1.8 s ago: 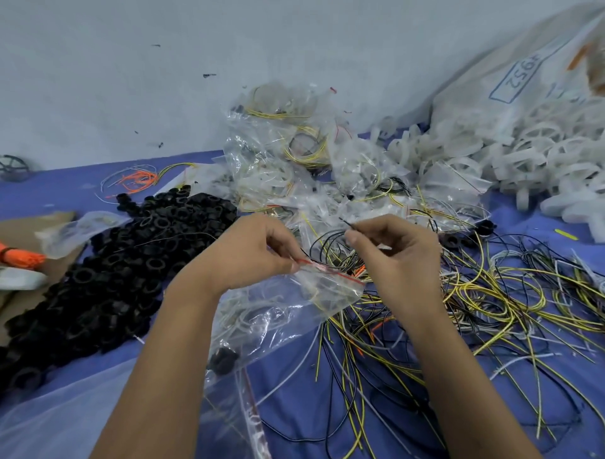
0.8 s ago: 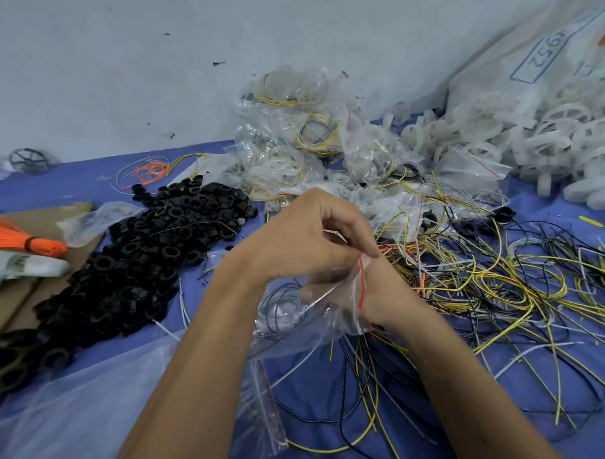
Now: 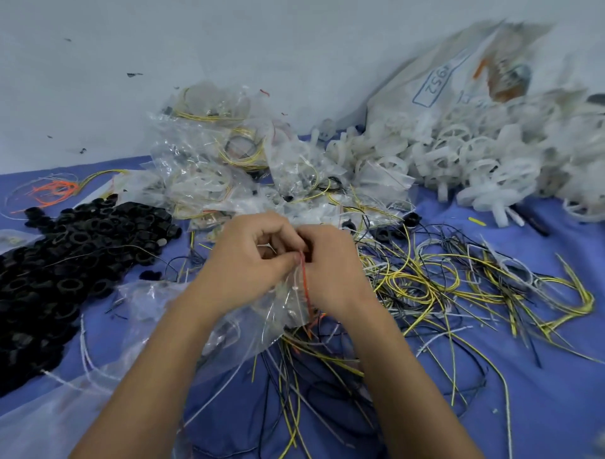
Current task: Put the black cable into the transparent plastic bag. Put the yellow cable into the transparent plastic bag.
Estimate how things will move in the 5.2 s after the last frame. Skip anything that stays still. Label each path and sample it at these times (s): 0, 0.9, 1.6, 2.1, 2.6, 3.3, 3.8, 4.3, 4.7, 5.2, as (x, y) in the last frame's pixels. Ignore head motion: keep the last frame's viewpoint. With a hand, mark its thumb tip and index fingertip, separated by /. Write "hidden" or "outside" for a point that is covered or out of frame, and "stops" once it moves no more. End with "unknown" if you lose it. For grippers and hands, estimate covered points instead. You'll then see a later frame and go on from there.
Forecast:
transparent zip bag with red seal: (251, 322) (204, 325) (194, 329) (236, 334) (189, 332) (202, 330) (219, 329) (203, 318) stops
coiled black cable: (219, 333) (206, 334) (194, 333) (206, 339) (180, 336) (187, 338) (191, 339) (188, 332) stops
coiled yellow cable: (408, 289) (408, 283) (413, 191) (356, 176) (311, 220) (332, 203) (281, 217) (253, 271) (258, 290) (253, 282)
left hand: (299, 259)/(302, 253) (325, 295)/(332, 296) (314, 294)/(318, 297) (273, 285)/(285, 284) (218, 299)/(217, 289) (214, 293)/(224, 286) (247, 276)/(257, 273) (204, 253)/(221, 252) (231, 265)/(239, 262) (223, 272)/(232, 265)
right hand: (293, 265)/(295, 265) (405, 280)/(404, 272) (427, 171)/(431, 170) (360, 171)/(360, 179) (328, 209)/(329, 217) (352, 202)/(353, 211) (302, 209)/(310, 220) (265, 257)/(277, 259) (270, 272)/(275, 270) (257, 264)/(267, 265)

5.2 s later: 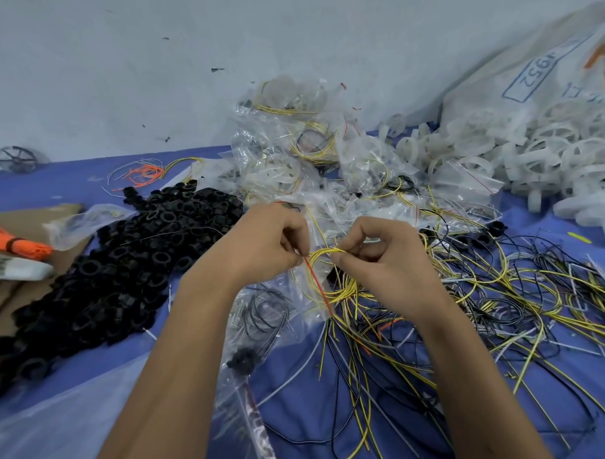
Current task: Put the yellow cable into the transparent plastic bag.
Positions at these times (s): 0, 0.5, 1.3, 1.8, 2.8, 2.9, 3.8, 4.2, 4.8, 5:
transparent zip bag with red seal: (274, 308) (285, 312) (270, 315) (266, 310) (282, 309) (278, 307) (278, 305) (271, 303) (261, 305) (261, 303)
coiled black cable: (262, 314) (265, 319) (262, 320) (261, 319) (264, 315) (261, 314) (263, 313) (260, 316) (248, 319) (252, 315)
coiled yellow cable: (331, 274) (338, 261) (334, 249) (334, 270) (321, 256) (318, 259) (320, 258) (313, 263) (331, 259) (337, 266)
left hand: (296, 261)/(308, 256) (317, 262)/(322, 255) (291, 266)/(296, 255) (310, 240)/(293, 240) (298, 235)/(304, 235) (293, 234)/(297, 233) (302, 234)/(287, 246) (276, 226)/(270, 236) (251, 230)/(251, 236) (245, 227)/(239, 242)
right hand: (333, 257)/(345, 259) (350, 229)/(359, 238) (344, 227)/(356, 238) (339, 254)/(338, 258) (321, 237)/(317, 245) (316, 245)/(306, 262) (333, 238)/(327, 230) (328, 243)/(323, 248) (342, 239)/(343, 243) (345, 245)/(348, 248)

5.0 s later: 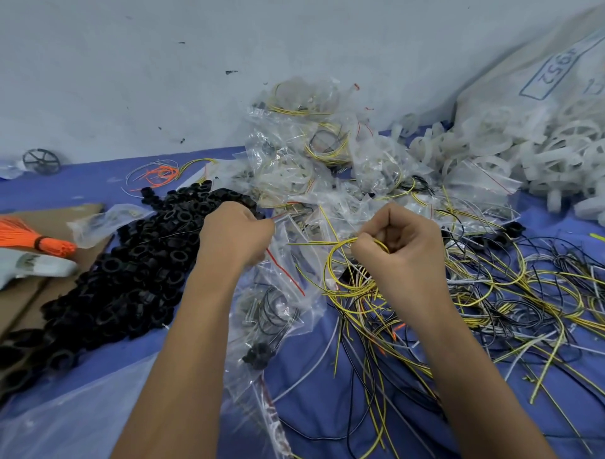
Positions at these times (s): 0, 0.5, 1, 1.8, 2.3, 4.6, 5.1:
transparent zip bag with red seal: (276, 301) (291, 305) (308, 308) (310, 295) (314, 302) (325, 298) (309, 300)
coiled black cable: (267, 313) (277, 317) (286, 317) (282, 310) (286, 321) (291, 315) (278, 313)
coiled yellow cable: (353, 265) (350, 263) (326, 293) (322, 280) (312, 290) hidden (283, 311)
left hand: (260, 226)/(254, 241) (331, 236)/(324, 248) (354, 231)/(350, 245) (313, 221)/(310, 232) (339, 226)/(337, 236) (359, 215)/(356, 228) (313, 270)/(310, 265)
right hand: (361, 244)/(364, 248) (359, 241)/(356, 243) (343, 237)/(343, 258) (349, 249)/(358, 256) (346, 268)/(345, 284) unknown

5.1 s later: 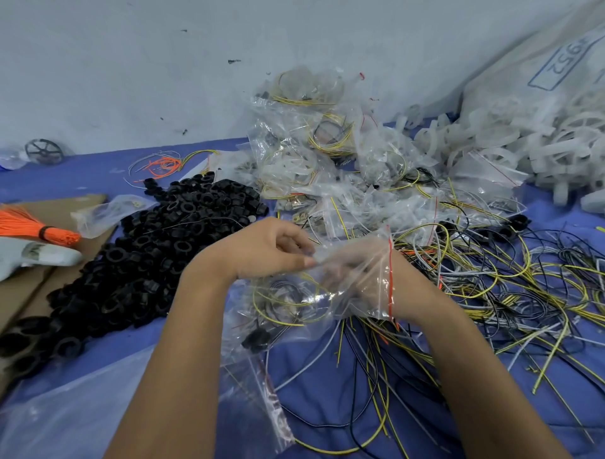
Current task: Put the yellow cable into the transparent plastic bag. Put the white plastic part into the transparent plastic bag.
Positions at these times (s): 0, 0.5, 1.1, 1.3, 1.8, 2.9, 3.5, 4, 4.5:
transparent zip bag with red seal: (312, 292) (293, 287) (291, 299) (296, 287) (315, 298) (315, 298) (315, 298) (315, 298) (298, 285)
coiled yellow cable: (286, 301) (271, 295) (254, 290) (255, 290) (292, 288) (292, 288) (292, 288) (292, 288) (277, 286)
white plastic wheel part: hidden hidden hidden hidden hidden hidden hidden (380, 139) (397, 135)
filled clear bag of parts: (382, 153) (382, 153) (382, 153) (382, 153) (382, 153) (339, 136) (329, 132) (339, 139) (340, 141)
left hand: (317, 260)/(314, 256) (275, 240)/(277, 245) (326, 226)/(317, 256) (330, 226)/(321, 256) (450, 178)/(429, 181) (340, 168)/(310, 168) (313, 168)/(305, 176) (314, 190)/(309, 170) (397, 233)/(355, 240)

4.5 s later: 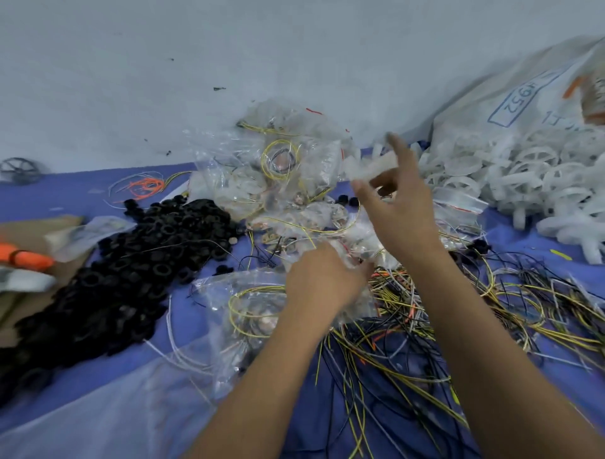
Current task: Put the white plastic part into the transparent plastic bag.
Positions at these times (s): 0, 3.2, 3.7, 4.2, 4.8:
transparent zip bag with red seal: (279, 308) (311, 320) (299, 319) (297, 322) (276, 311)
coiled yellow cable: (257, 310) (250, 324) (247, 324) (238, 298) (231, 289)
white plastic wheel part: (369, 170) (263, 321) (248, 321) (236, 321) (225, 313)
white plastic wheel part: hidden (387, 224) (387, 224) (387, 224) (369, 220)
left hand: (371, 259)/(333, 265) (265, 196)/(276, 227) (265, 249)/(257, 267) (322, 213)/(326, 247) (330, 223)/(311, 254)
right hand: (356, 181)/(386, 138) (272, 294)/(248, 278) unknown

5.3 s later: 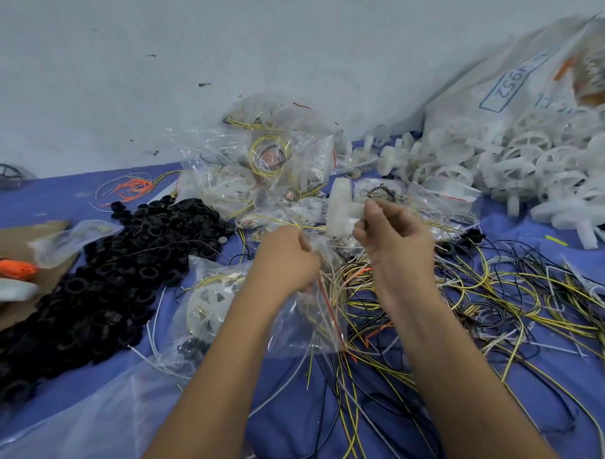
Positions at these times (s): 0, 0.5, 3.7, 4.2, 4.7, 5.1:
transparent zip bag with red seal: (274, 308) (278, 303) (266, 293) (292, 310) (284, 313) (272, 269)
coiled yellow cable: (210, 298) (251, 306) hidden hidden hidden (262, 301)
white plastic wheel part: (210, 310) (245, 310) (233, 316) (209, 324) (232, 330) (230, 332)
white plastic wheel part: (342, 208) (308, 263) hidden (242, 285) (261, 317) (243, 293)
left hand: (306, 256)/(306, 262) (289, 245)/(286, 244) (380, 257)/(377, 265) (359, 232)/(349, 240) (285, 271)/(270, 287) (238, 230)/(236, 256)
right hand: (368, 207)/(365, 208) (331, 252)/(330, 256) unknown

